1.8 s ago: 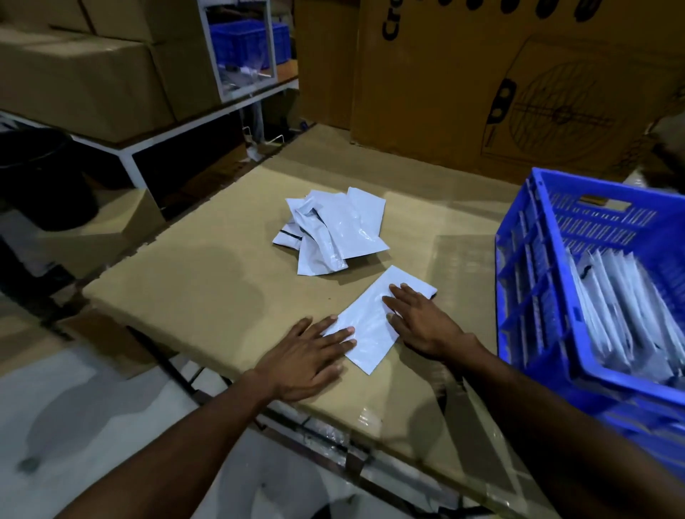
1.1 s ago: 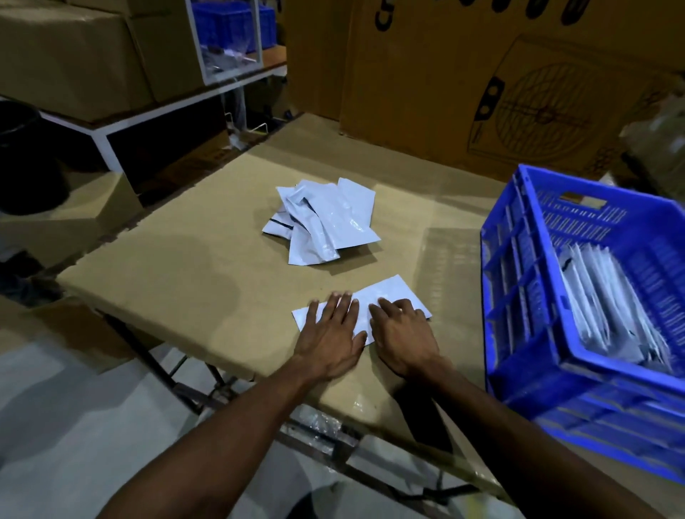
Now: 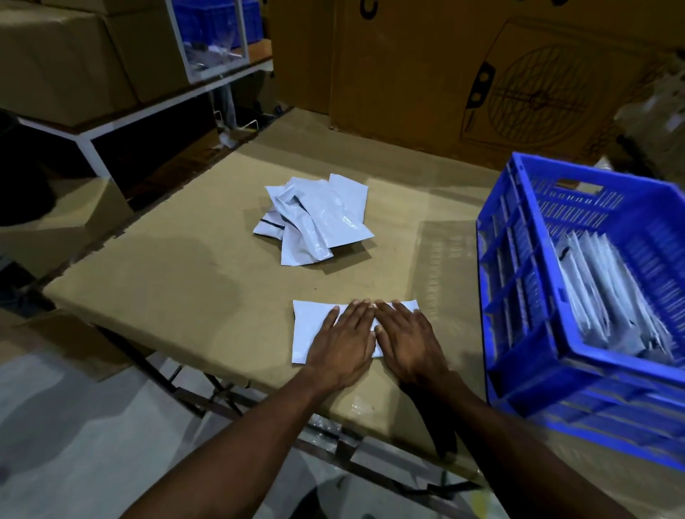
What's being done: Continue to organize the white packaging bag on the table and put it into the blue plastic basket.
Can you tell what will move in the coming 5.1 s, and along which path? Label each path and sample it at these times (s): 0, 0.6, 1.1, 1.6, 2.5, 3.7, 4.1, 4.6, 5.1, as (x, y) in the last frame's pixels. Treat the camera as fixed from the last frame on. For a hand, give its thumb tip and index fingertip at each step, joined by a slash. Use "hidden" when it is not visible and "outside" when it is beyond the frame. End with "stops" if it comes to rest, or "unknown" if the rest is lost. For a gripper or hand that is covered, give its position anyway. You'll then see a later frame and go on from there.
white packaging bag: (358, 331) (358, 330) (363, 330) (360, 331) (361, 332) (363, 315) (351, 302) (457, 207) (638, 196)
left hand: (369, 337)/(367, 322) (343, 335)/(333, 301) (335, 336)/(324, 303) (333, 330)/(327, 300) (343, 339)/(338, 309) (324, 336)/(336, 310) (324, 323)/(309, 281) (371, 336)/(362, 291) (436, 340)/(431, 305)
right hand: (382, 327)/(375, 311) (380, 332)/(386, 309) (341, 329)/(341, 309) (384, 328)/(385, 305) (385, 330)/(389, 311) (391, 353)/(353, 326) (382, 339)/(365, 332) (476, 225)/(461, 194) (659, 211)/(642, 183)

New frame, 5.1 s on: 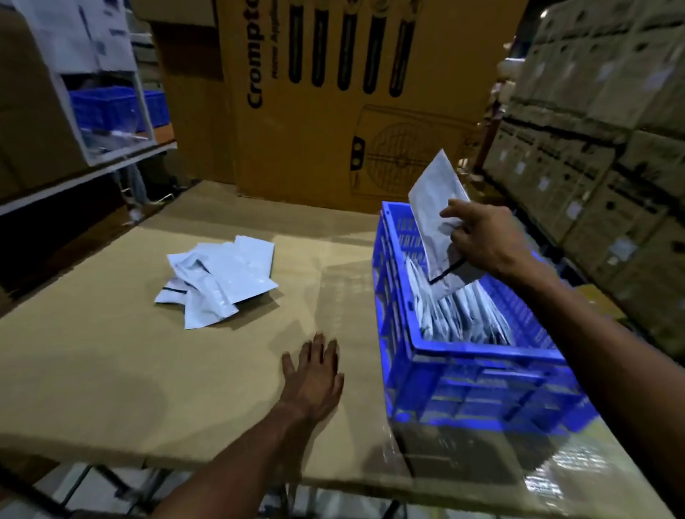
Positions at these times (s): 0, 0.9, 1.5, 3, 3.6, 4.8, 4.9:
white packaging bag: (442, 225) (489, 283) hidden hidden hidden hidden hidden
white packaging bag: (236, 272) (236, 272) (236, 272) (237, 282) (272, 353) (257, 379) (258, 380)
left hand: (340, 371)/(332, 340) (359, 367)/(349, 346) (333, 374)/(329, 359) (235, 369)/(218, 335) (222, 400)/(249, 359) (235, 413)/(229, 380) (240, 396)/(240, 375)
right hand: (455, 234)/(443, 216) (501, 309)/(489, 302) (412, 249)/(409, 237) (271, 325)/(267, 319) (278, 368)/(263, 352) (265, 390)/(267, 367) (274, 370)/(277, 359)

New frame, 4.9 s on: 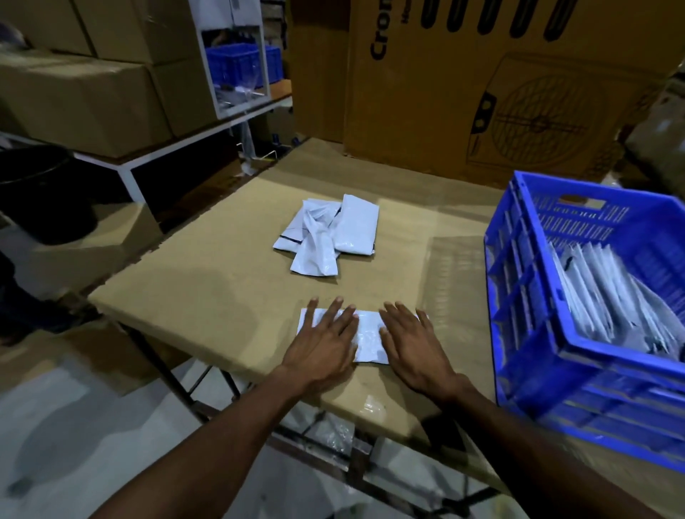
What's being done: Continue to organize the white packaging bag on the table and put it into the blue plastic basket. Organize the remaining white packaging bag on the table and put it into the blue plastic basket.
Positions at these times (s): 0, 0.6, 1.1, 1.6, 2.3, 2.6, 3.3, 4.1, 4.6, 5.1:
left hand: (347, 346)/(346, 327) (374, 346)/(369, 330) (376, 343)/(371, 318) (370, 342)/(360, 310) (336, 338)/(328, 308) (336, 338)/(327, 308) (376, 339)/(375, 318) (350, 344)/(346, 311) (350, 340)/(349, 311) (359, 348)/(355, 315)
right hand: (383, 330)/(383, 320) (387, 342)/(384, 322) (388, 343)/(385, 322) (387, 342)/(385, 322) (364, 335)/(369, 316) (370, 340)/(369, 315) (382, 338)/(379, 321) (370, 346)/(369, 321) (385, 360)/(384, 357) (379, 359)/(377, 361)

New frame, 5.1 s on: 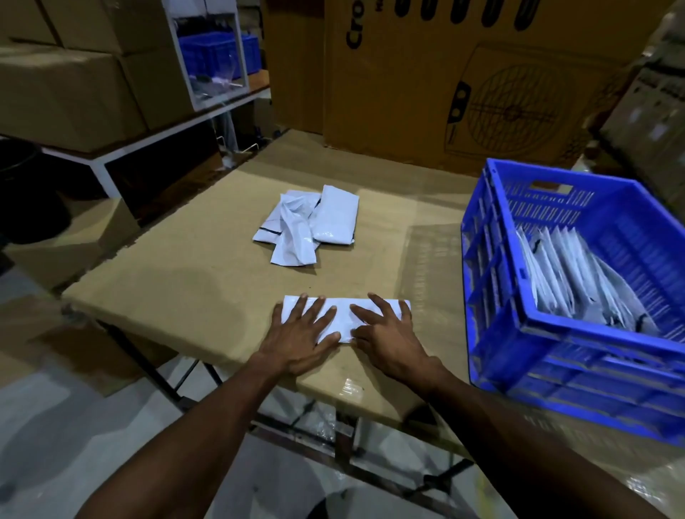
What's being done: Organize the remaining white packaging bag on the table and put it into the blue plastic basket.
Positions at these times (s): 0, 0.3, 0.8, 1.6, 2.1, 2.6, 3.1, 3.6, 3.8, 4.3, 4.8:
white packaging bag: (346, 319) (348, 316) (352, 312) (481, 183) (607, 189) (660, 225) (624, 271) (617, 277) (623, 273) (641, 292) (641, 292)
left hand: (337, 334)/(334, 303) (323, 340)/(328, 320) (316, 320)/(329, 294) (391, 333)/(386, 296) (428, 336)/(422, 304) (451, 333)/(442, 306) (451, 335)/(439, 314) (451, 333)/(440, 313) (450, 334)/(438, 314) (392, 321)/(380, 304) (316, 309)/(303, 299)
right hand: (358, 344)/(357, 346) (361, 334)/(362, 332) (370, 343)/(361, 337) (502, 200)/(480, 183) (620, 216)/(603, 190) (670, 267)/(654, 261) (636, 307)/(613, 291) (583, 307)/(584, 299) (608, 309)/(602, 284) (485, 217)/(485, 202) (347, 260)/(349, 245)

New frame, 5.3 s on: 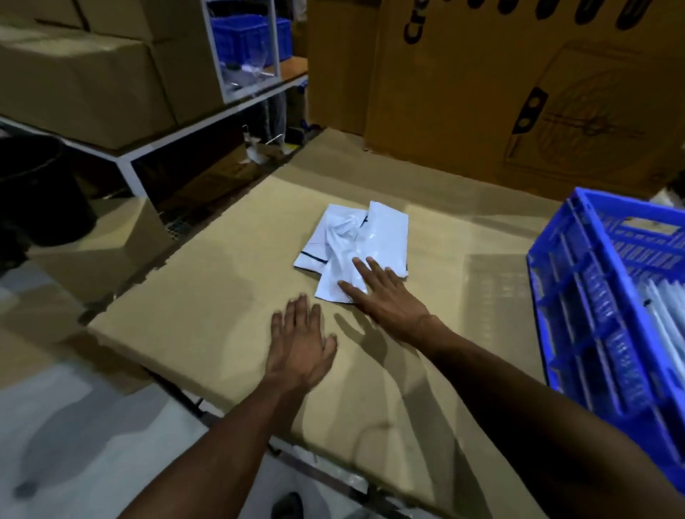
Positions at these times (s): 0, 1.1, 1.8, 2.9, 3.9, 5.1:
crumpled white packaging bag: (342, 262) (366, 318) (383, 333) (391, 340) stops
left hand: (331, 335)/(314, 310) (326, 354)/(348, 324) (319, 349)/(362, 318) (318, 360)/(352, 321) (337, 355)/(349, 334) (393, 335)/(393, 319)
right hand: (376, 300)/(344, 278) (408, 328)/(397, 297) (452, 361)/(439, 333) (432, 374)/(408, 338) (457, 395)/(433, 341) (419, 335)/(415, 316)

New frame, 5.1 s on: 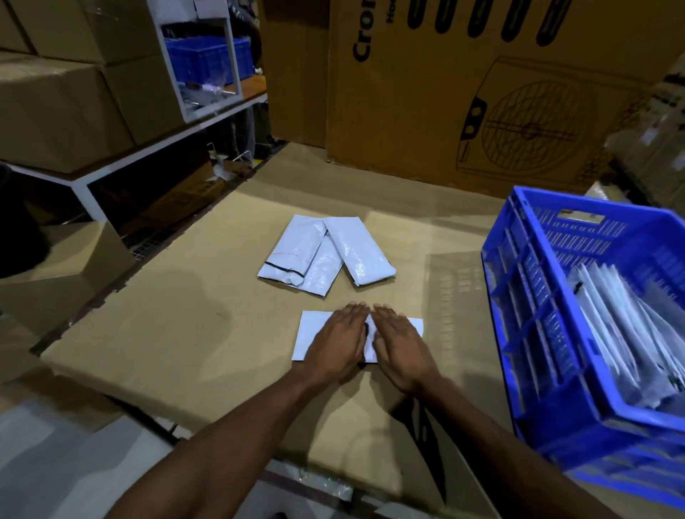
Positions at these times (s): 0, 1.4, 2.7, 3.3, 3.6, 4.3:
left hand: (358, 336)/(358, 321) (362, 343)/(356, 324) (351, 344)/(344, 321) (323, 345)/(319, 323) (325, 343)/(320, 315) (357, 332)/(356, 331)
right hand: (381, 334)/(378, 317) (375, 345)/(370, 322) (375, 347)/(379, 318) (354, 342)/(367, 331) (353, 349)/(356, 330) (356, 342)/(357, 328)

